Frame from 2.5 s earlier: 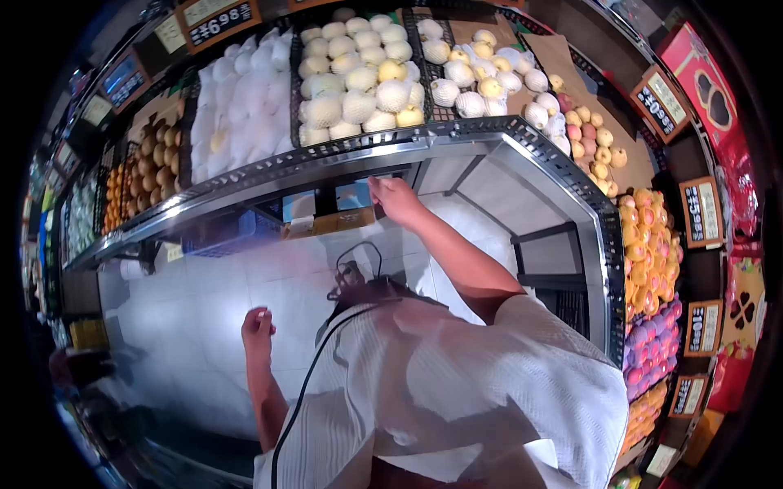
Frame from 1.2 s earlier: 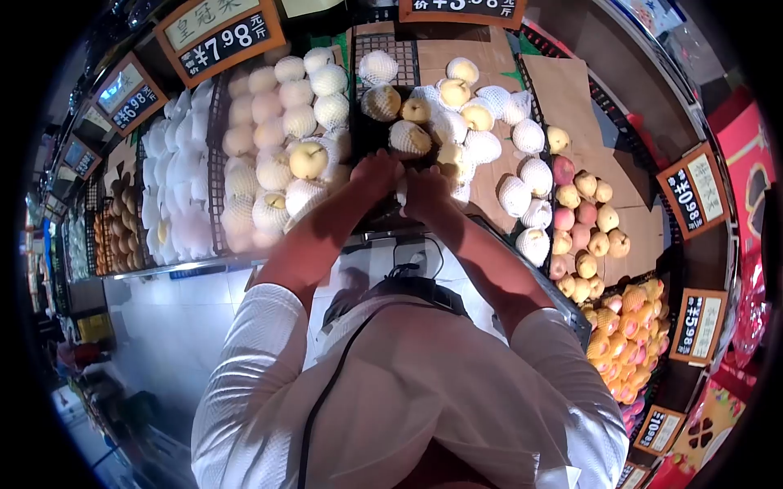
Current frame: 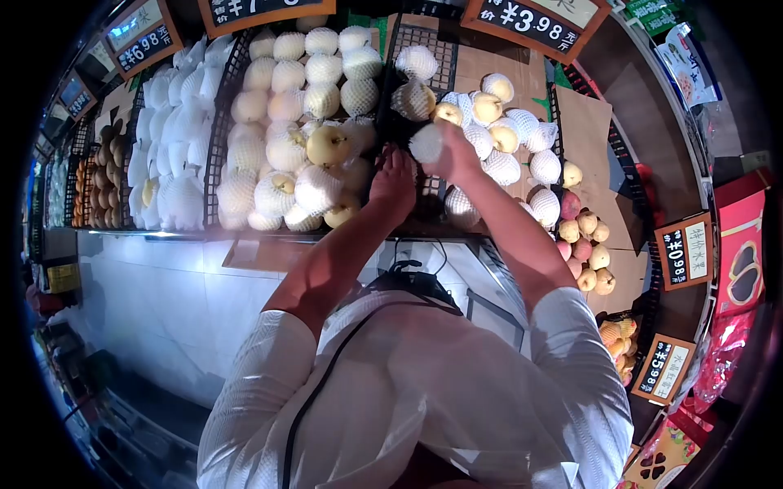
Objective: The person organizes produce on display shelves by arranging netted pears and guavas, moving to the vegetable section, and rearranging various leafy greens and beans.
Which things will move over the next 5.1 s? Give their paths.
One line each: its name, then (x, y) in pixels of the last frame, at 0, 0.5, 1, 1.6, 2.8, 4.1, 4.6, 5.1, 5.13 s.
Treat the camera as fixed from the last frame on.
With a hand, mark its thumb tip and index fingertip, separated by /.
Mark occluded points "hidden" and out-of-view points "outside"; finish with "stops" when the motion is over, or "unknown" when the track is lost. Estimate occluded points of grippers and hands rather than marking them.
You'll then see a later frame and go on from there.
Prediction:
yellowish pear in foam net: (414, 100) (414, 100) (414, 100) (408, 97) hidden (439, 162) stops
pear in white foam net: (428, 144) (437, 204) (436, 210) stops
half-netted yellow pear: (500, 167) (500, 167) (469, 171) (469, 178) stops
yellow pear in loose foam net: (504, 136) (504, 136) (504, 136) (504, 136) (504, 136) (502, 133) (507, 152) (506, 176) (507, 180)
pear in white foam net: (503, 169) (503, 169) (503, 169) hidden (499, 166) (504, 227) stops
left hand: (406, 179)/(401, 151) (425, 195)/(433, 176) (443, 227)/(445, 199) (397, 246)/(401, 230) (460, 186)/(467, 147) (498, 236)/(508, 214) (477, 219)/(478, 208) (483, 209)/(483, 198) (483, 208)/(484, 196)
right hand: (428, 161)/(439, 121) (439, 215)/(448, 186) (460, 169)/(474, 150) (415, 114)/(411, 86) (500, 177)/(512, 157) (508, 156)/(518, 128) (506, 169)/(524, 150) (513, 188)/(516, 167) (514, 190)/(516, 174)

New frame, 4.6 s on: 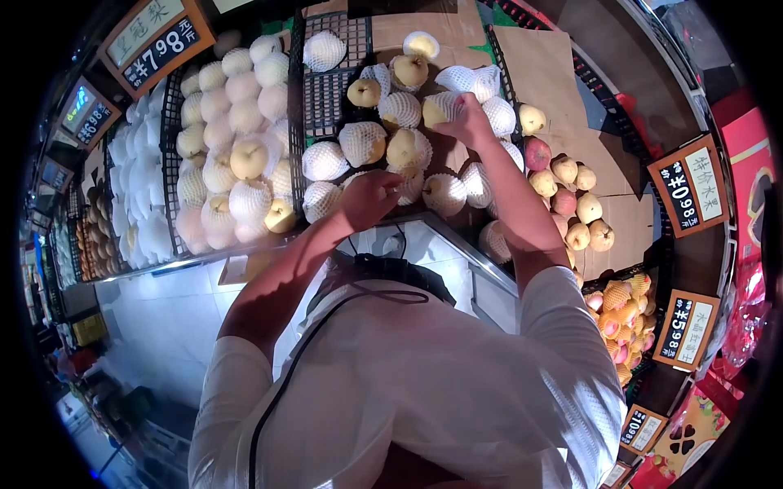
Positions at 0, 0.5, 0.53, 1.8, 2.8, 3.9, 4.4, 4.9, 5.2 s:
yellow pear in loose foam net: (442, 111) (448, 137) (449, 142) (449, 149) stops
pear in white foam net: (477, 185) (477, 185) (477, 185) (491, 193) (478, 213) stops
pear in white foam net: (510, 156) (510, 156) (510, 156) (510, 156) (481, 166) (480, 179) stops
pear in white foam net: (497, 117) (497, 117) (497, 117) (497, 117) (497, 117) (500, 149) (506, 163) stops
pear in flared white foam net: (485, 83) (485, 83) (485, 83) (485, 83) (485, 83) (485, 83) (498, 124) stops
left hand: (397, 194)/(399, 181) (407, 181)/(408, 168) (409, 180)/(409, 166) (481, 200)/(489, 170) (474, 227)/(487, 208) (369, 171)/(371, 163) (382, 181)/(383, 171) (316, 218)/(317, 210) (259, 227)/(238, 208)
right hand: (435, 130)/(457, 103) (453, 149)/(452, 125) (454, 150)/(453, 132) (496, 214)/(515, 194) (480, 183)/(489, 159) (498, 166)/(510, 137) (506, 149)/(517, 140) (468, 120)/(474, 104) (336, 152)/(335, 135)

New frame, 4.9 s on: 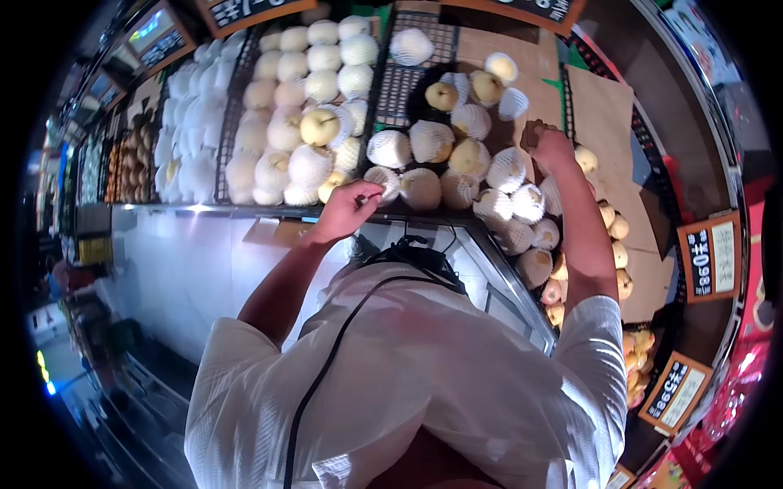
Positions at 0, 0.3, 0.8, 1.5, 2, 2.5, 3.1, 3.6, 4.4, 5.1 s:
pear in white foam net: (411, 46) (411, 46) (411, 46) (411, 46) (411, 46) (405, 48) (391, 107) (397, 110) stops
left hand: (377, 199)/(379, 191) (317, 193)/(302, 169) (317, 184)/(299, 148) (291, 200)/(290, 166) (259, 245)/(258, 240) (281, 317)/(279, 312) (277, 273)/(275, 263) (274, 254)/(273, 251) (287, 286)/(280, 282) (296, 355)/(293, 353)
right hand: (531, 147)/(539, 134) (413, 143)/(414, 127) (321, 142)/(299, 107) (310, 144)/(293, 104) (415, 85)/(429, 59) (390, 41)/(407, 37) (380, 124)/(396, 89) (385, 196)/(396, 198) (460, 347)/(458, 351) (372, 356)/(374, 359)

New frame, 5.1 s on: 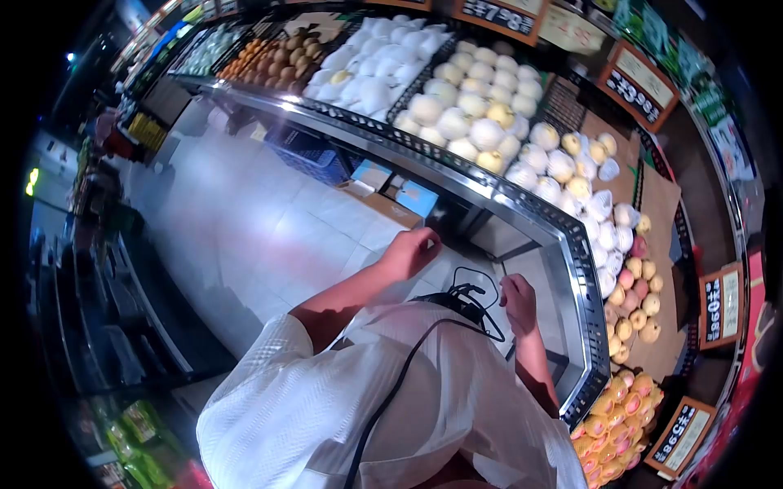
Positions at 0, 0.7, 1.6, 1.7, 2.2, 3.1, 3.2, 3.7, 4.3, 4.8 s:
left hand: (437, 247)/(434, 244) (226, 215)/(226, 188) (193, 229)/(196, 234) (186, 211)/(189, 215) (175, 127)/(176, 127) (197, 60)/(200, 56) (197, 54)/(198, 47) (196, 53)/(197, 52) (199, 68)/(206, 61) (200, 70)/(209, 63)
right hand: (503, 279)/(498, 286) (218, 228)/(220, 219) (206, 116)/(209, 115) (192, 116)/(195, 115) (192, 88)/(195, 86) (211, 53)/(214, 52) (203, 53)/(207, 50) (205, 56)/(210, 52) (211, 67)/(215, 60) (212, 57)/(222, 49)

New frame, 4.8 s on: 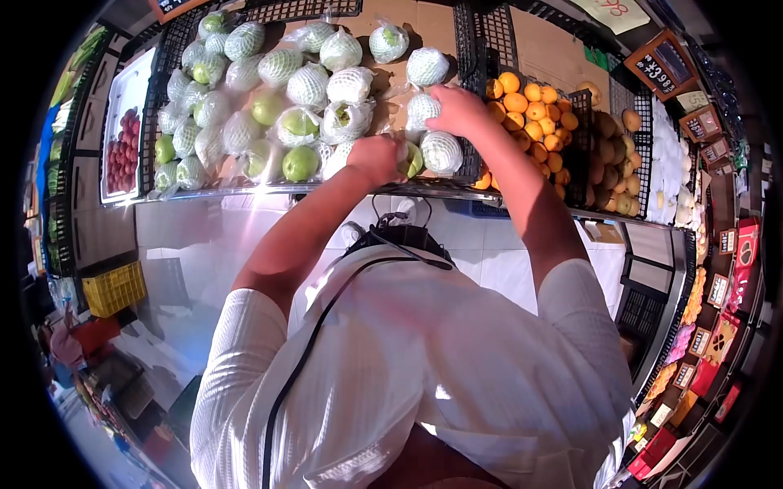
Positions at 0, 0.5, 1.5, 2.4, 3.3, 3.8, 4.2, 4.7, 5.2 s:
large green guava: (410, 159) (410, 159) (410, 159) (410, 159) (418, 141) (401, 127) (394, 132) (402, 121) (401, 132)
white foam net with plastic wrap: (394, 149) (370, 152) (380, 115) (381, 121) (384, 113) (391, 155) stops
left hand: (401, 180)/(400, 144) (378, 127)/(376, 124) (362, 126)/(357, 100) (368, 114)/(363, 95) (374, 111)/(363, 98) (379, 125)/(383, 125) (369, 117)/(371, 108) (383, 134)/(375, 113) (378, 132)/(374, 116)
right hand: (429, 131)/(429, 96) (428, 122)/(426, 86) (415, 103)/(407, 102) (390, 103)/(395, 84) (423, 159)/(411, 120) (395, 146)/(404, 112) (392, 160)/(405, 113) (392, 134)/(413, 114) (404, 158)/(416, 115)

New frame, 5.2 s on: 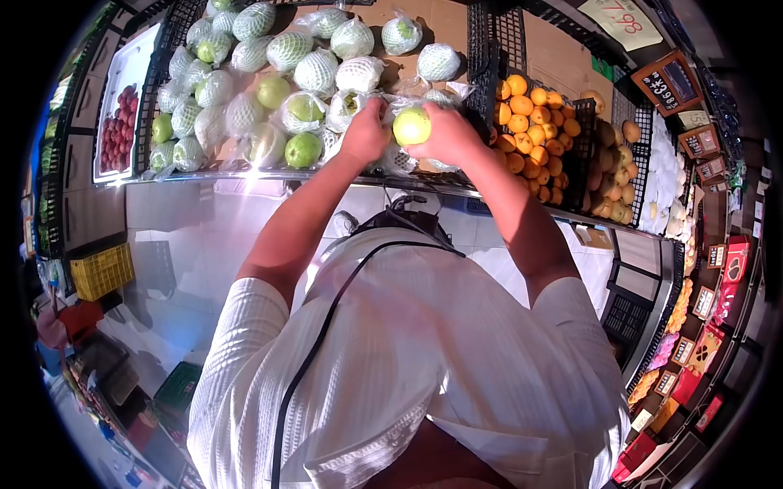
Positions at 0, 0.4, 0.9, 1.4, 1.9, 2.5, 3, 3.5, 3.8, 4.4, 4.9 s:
large green guava: (411, 126) (408, 138) (405, 148) stops
netted guava with green top: (401, 34) (401, 34) (401, 34) (401, 34) (401, 34) (401, 34) (398, 31) (400, 100) (404, 105) stops
guava in thick white net: (360, 75) (360, 75) (360, 75) (360, 75) (360, 75) (360, 75) (360, 75) (360, 75) (361, 74) (378, 75) (382, 78)
guava in open-topped net: (347, 109) (347, 109) (347, 109) (347, 109) (347, 109) (347, 109) (347, 109) (349, 105) (354, 108) (361, 103) (366, 108)
left hand: (386, 123)/(383, 108) (389, 134)/(387, 127) (382, 151)/(381, 127) (374, 153)/(381, 132) (373, 150)/(380, 132) (427, 127)/(417, 106) (455, 136)/(441, 100) (356, 112)/(337, 84) (369, 120)/(345, 95) (373, 110)/(345, 85) (368, 97)/(366, 79)
right hand: (413, 152)/(428, 110) (413, 162)/(420, 131) (400, 170)/(406, 131) (424, 110)/(430, 81) (437, 94)/(441, 71) (446, 92)/(454, 67) (390, 43)/(406, 8) (403, 118)/(402, 84) (377, 86)/(395, 68) (378, 91)/(382, 55) (379, 69)/(383, 62)

